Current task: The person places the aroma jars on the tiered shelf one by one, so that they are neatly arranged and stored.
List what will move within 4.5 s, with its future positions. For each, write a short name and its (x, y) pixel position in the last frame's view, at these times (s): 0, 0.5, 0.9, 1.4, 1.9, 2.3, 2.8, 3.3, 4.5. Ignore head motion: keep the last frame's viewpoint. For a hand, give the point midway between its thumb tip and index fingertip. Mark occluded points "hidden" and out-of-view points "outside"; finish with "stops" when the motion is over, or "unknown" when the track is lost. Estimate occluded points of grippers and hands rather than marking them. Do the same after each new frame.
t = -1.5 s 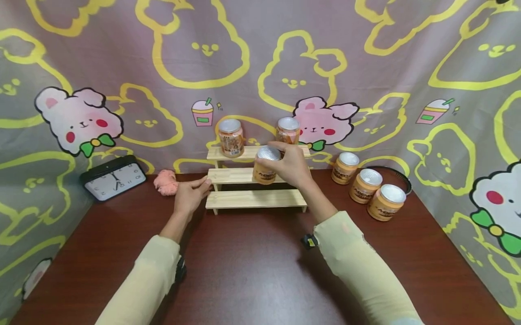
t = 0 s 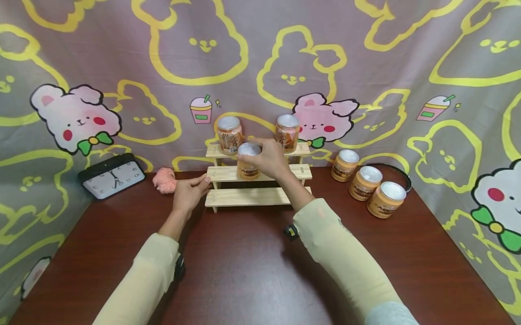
right hand: (242, 148) (239, 148) (239, 148) (239, 147) (247, 146) (255, 148) (267, 149) (284, 146) (328, 149)

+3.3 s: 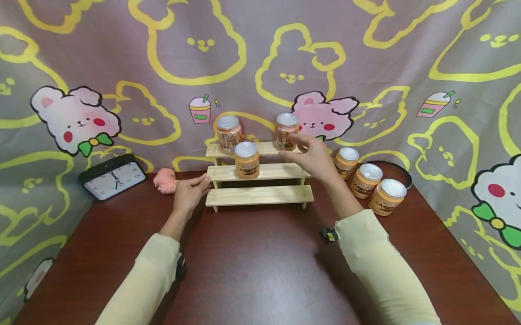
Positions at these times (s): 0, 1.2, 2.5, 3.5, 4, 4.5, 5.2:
orange aroma jar with silver lid: (388, 197) (388, 197) (388, 197) (386, 199) (387, 199) (385, 200) (376, 196)
right hand: (283, 145) (328, 147) (383, 165) (386, 179) (385, 184) (383, 184) (375, 180)

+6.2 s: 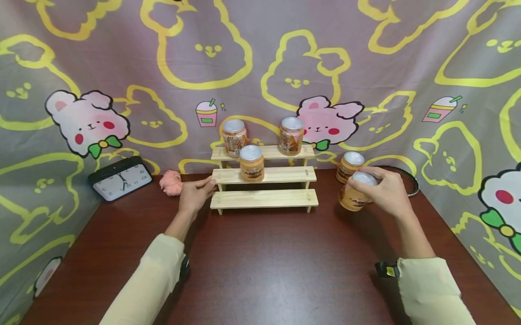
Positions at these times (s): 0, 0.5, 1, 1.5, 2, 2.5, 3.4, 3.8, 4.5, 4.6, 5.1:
orange aroma jar with silver lid: (357, 191) (343, 187) (330, 181) (317, 177) (308, 174) (295, 168) (282, 165) (279, 163) stops
right hand: (354, 176) (340, 172) (325, 167) (312, 162) (303, 160) (288, 155) (273, 151) (272, 149) (266, 148) stops

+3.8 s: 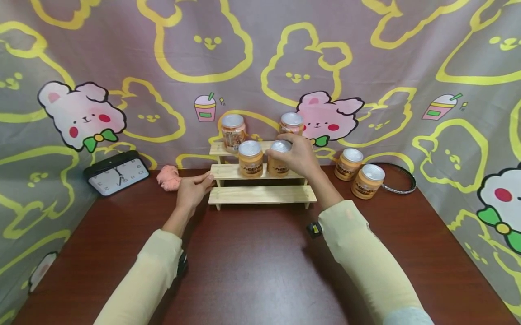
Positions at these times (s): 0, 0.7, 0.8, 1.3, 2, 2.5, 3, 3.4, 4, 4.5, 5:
right hand: (271, 145) (266, 145) (266, 144) (265, 144) (270, 140) (282, 141) (307, 145) (318, 147) (338, 150) (353, 154) (367, 158)

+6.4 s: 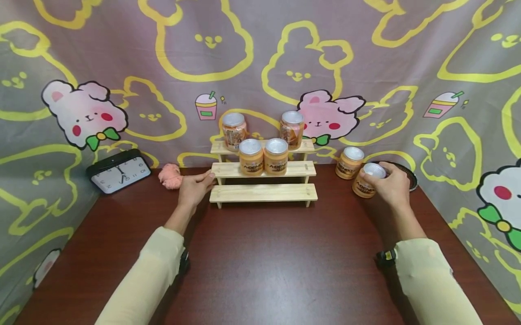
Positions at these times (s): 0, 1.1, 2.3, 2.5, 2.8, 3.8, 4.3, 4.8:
orange aroma jar with silver lid: (369, 181) (364, 177) (344, 176) (341, 177) (333, 177) (311, 178) (300, 180) (291, 183)
right hand: (371, 168) (365, 165) (345, 164) (342, 164) (333, 166) (309, 168) (296, 171) (287, 173)

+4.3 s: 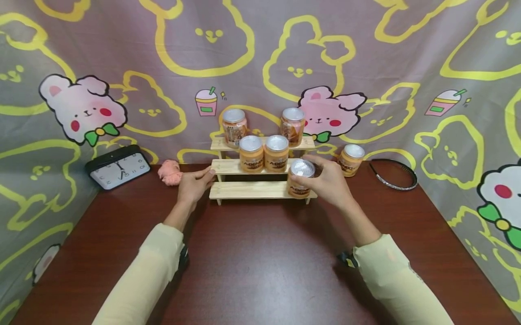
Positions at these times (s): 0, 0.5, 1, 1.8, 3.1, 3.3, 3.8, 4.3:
orange aroma jar with silver lid: (300, 178) (292, 181) (282, 182) (267, 185) (245, 187) (241, 186) (234, 183) (233, 183)
right hand: (297, 168) (287, 171) (276, 171) (261, 174) (238, 176) (234, 175) (227, 172) (226, 172)

